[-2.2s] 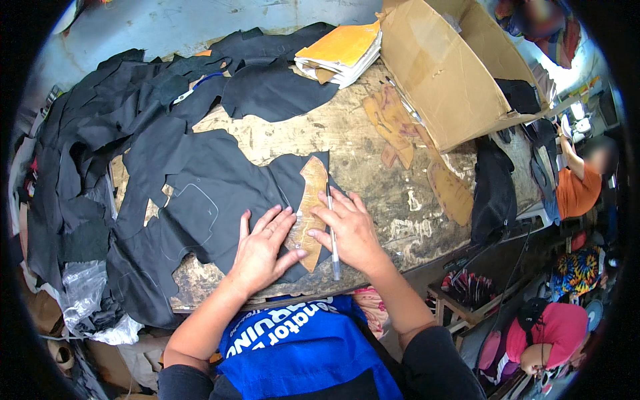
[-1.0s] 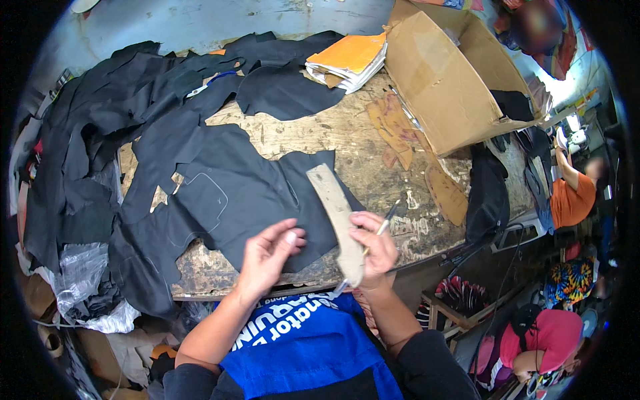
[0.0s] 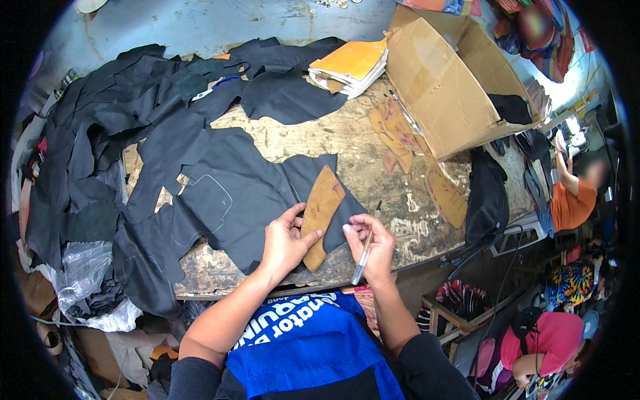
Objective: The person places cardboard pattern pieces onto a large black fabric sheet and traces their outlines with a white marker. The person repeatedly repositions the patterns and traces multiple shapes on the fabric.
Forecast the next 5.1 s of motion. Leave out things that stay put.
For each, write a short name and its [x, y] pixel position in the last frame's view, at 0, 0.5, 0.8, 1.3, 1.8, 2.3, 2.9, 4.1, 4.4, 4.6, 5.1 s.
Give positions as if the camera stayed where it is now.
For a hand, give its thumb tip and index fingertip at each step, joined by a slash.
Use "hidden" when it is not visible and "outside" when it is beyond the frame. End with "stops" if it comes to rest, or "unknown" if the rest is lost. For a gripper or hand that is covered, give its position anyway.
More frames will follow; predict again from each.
curved cardboard pattern, brown with a white back: [319, 215] [336, 201] [320, 207] [319, 206] [321, 205] [320, 204] [321, 208] [320, 201] stops
white marking pen: [364, 252] [360, 228] [343, 220] [337, 219] [342, 215] [342, 213] [387, 215] [345, 213] [329, 158] [323, 149] [357, 140]
left hand: [320, 232]/[307, 205] [342, 303]/[341, 287] [337, 306]/[337, 271] [341, 303]/[340, 270] [341, 314]/[348, 294] [344, 304]/[343, 274] [350, 302]/[347, 260] [350, 282]/[344, 255] [324, 248]/[330, 217] [320, 244]/[328, 210] [322, 243]/[324, 209]
right hand: [347, 227]/[354, 215] [335, 209]/[343, 195] [325, 220]/[339, 198] [327, 215]/[329, 199] [328, 214]/[332, 199] [329, 214]/[333, 202] [358, 193]/[350, 191] [318, 225]/[324, 225] [309, 175]/[316, 180] [304, 161]/[311, 167] [333, 146]/[336, 154]

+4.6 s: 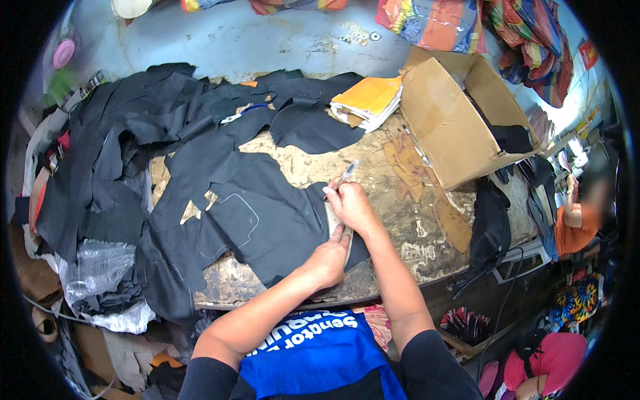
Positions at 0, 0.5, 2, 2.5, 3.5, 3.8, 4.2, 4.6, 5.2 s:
curved cardboard pattern, brown with a white back: [333, 222] [333, 222] [333, 222] [333, 222] [262, 217] [236, 209] [206, 217] [271, 227] [330, 254]
white marking pen: [343, 178] [373, 170] [366, 271] [369, 208] [390, 219] [394, 236] [382, 242] [342, 291] [371, 292]
large black fabric sheet with traced outlines: [261, 221] [261, 221] [261, 221] [261, 221] [261, 221] [261, 221] [273, 220] [291, 219] [291, 219]
left hand: [336, 265]/[344, 234] [337, 264]/[341, 233] [329, 249]/[342, 232] [331, 252]/[343, 234] [251, 237]/[250, 227] [237, 232]/[234, 223] [221, 236]/[220, 225] [274, 252]/[257, 229] [310, 278]/[315, 247]
right hand: [325, 188]/[331, 194] [351, 176]/[353, 183] [341, 272]/[338, 272] [355, 225]/[359, 227] [361, 218]/[361, 221] [373, 213]/[375, 210] [368, 222]/[374, 218] [324, 281]/[329, 273] [346, 270]/[357, 264]

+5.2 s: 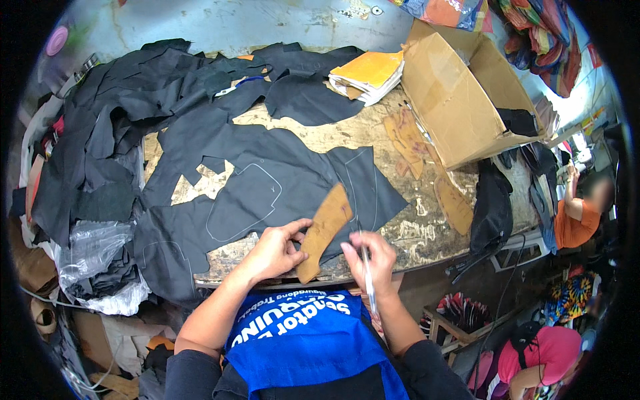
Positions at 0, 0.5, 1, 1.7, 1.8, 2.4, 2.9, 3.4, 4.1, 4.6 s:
curved cardboard pattern, brown with a white back: [325, 230] [334, 268] [328, 287] [354, 197] [348, 193] [319, 210] [318, 216] [315, 209] [323, 202] [362, 191]
white marking pen: [367, 272] [373, 252] [396, 286] [402, 245] [384, 248] [329, 269] [327, 278] [333, 273] [327, 261] [385, 243]
left hand: [304, 255]/[309, 223] [315, 286]/[319, 252] [308, 287]/[316, 271] [296, 233]/[293, 216] [316, 263]/[318, 248] [310, 246]/[311, 213] [306, 254]/[310, 219] [314, 247]/[308, 212] [295, 223]/[292, 195] [256, 230]/[246, 219]
right hand: [341, 248]/[354, 242] [354, 246]/[362, 227] [369, 289]/[373, 272] [371, 225]/[387, 211] [360, 226]/[376, 211] [314, 260]/[325, 249] [311, 274]/[322, 257] [325, 263]/[331, 250] [318, 248]/[333, 241] [374, 221]/[382, 213]

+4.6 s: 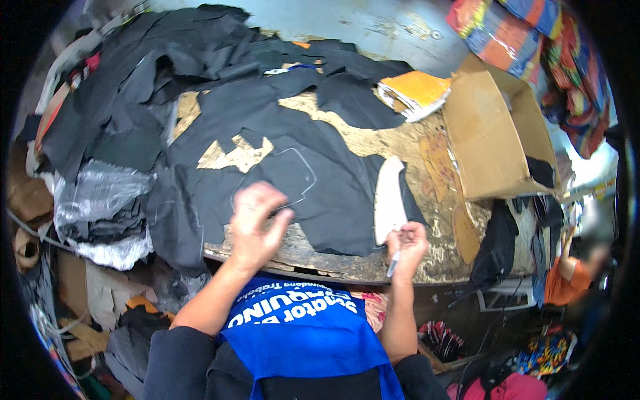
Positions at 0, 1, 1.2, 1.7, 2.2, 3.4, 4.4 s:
curved cardboard pattern, brown with a white back: [388, 200] [444, 201] [437, 200] [421, 198] [421, 199] stops
white marking pen: [397, 255] [450, 241] [452, 240] [413, 252] [413, 249] [375, 263] [454, 262]
large black fabric sheet with traced outlines: [312, 188] [346, 204] [333, 195] [343, 163] stops
smaller irregular black fabric piece: [238, 107] [238, 107] [238, 107] [258, 110] [291, 39] [307, 211] [314, 199]
left hand: [282, 213]/[276, 199] [219, 207]/[204, 199] [196, 187]/[184, 188] [225, 110]/[205, 105] [226, 33]/[248, 31] [255, 198]/[255, 189] [213, 197]/[221, 178]
right hand: [391, 232]/[401, 226] [439, 230]/[454, 231] [431, 226]/[447, 227] [419, 229]/[426, 232] [416, 230]/[424, 231] [368, 246]/[387, 239] [424, 228]/[445, 221]

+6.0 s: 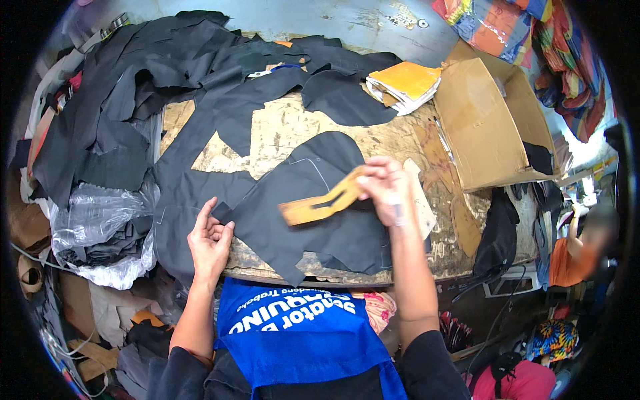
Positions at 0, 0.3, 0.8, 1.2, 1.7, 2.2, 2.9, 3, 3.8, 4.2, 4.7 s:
white marking pen: [396, 200] [319, 201] [321, 239] [340, 203] [333, 226] [332, 226] [307, 205] [299, 202] [258, 190] [300, 159] [344, 156]
slotted brown cardboard pattern: [325, 202] [276, 209] [257, 211] [275, 205] [271, 199] stops
smaller irregular black fabric piece: [295, 222] [312, 219] stops
left hand: [230, 226]/[216, 199] [227, 221]/[211, 195] [273, 218]/[274, 217] [322, 258]/[310, 219] [320, 250]/[304, 210] [322, 249]/[307, 207] [325, 246]/[309, 202] [324, 245]/[310, 201] [320, 240]/[310, 202] [327, 251]/[307, 204] [321, 237]/[301, 194]
right hand: [361, 177]/[368, 160] [302, 187]/[306, 169] [288, 221]/[292, 197] [327, 182]/[333, 169] [324, 207]/[318, 198] [325, 208]/[317, 200] [262, 211]/[259, 209] [258, 214]/[256, 211] [239, 209]/[244, 207] [273, 180]/[279, 178] [310, 167]/[314, 170]

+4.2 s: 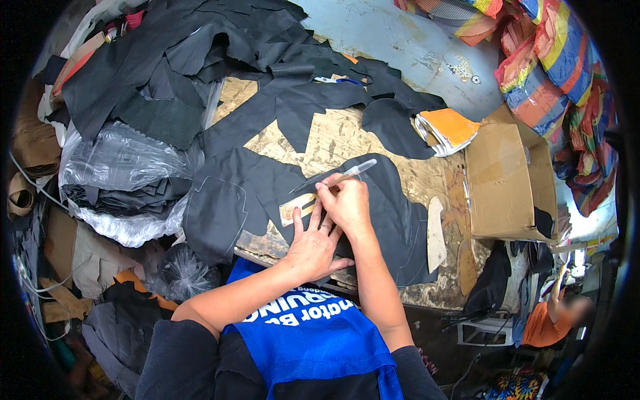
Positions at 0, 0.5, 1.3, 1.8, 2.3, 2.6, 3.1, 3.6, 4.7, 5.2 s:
white marking pen: [349, 174] [385, 182] [319, 211] [372, 193] [389, 209] [377, 207] [379, 206] [379, 207] [395, 209] [370, 226]
slotted brown cardboard pattern: [312, 202] [312, 202] [312, 202] [312, 202] [312, 208] [307, 232] [307, 231] [307, 231] [315, 216] [314, 201]
left hand: [348, 264]/[341, 216] [349, 249]/[338, 205] [348, 174]/[330, 185] [347, 177]/[328, 194] [333, 260]/[331, 224] [327, 288]/[326, 249] unknown
right hand: [319, 185]/[324, 185] [353, 184]/[355, 187] [291, 223]/[292, 221] [351, 199]/[353, 202] [359, 196]/[358, 198] [348, 198]/[349, 200] [348, 198]/[349, 199] [349, 198]/[350, 199] [363, 194]/[361, 193] [347, 206]/[352, 194]

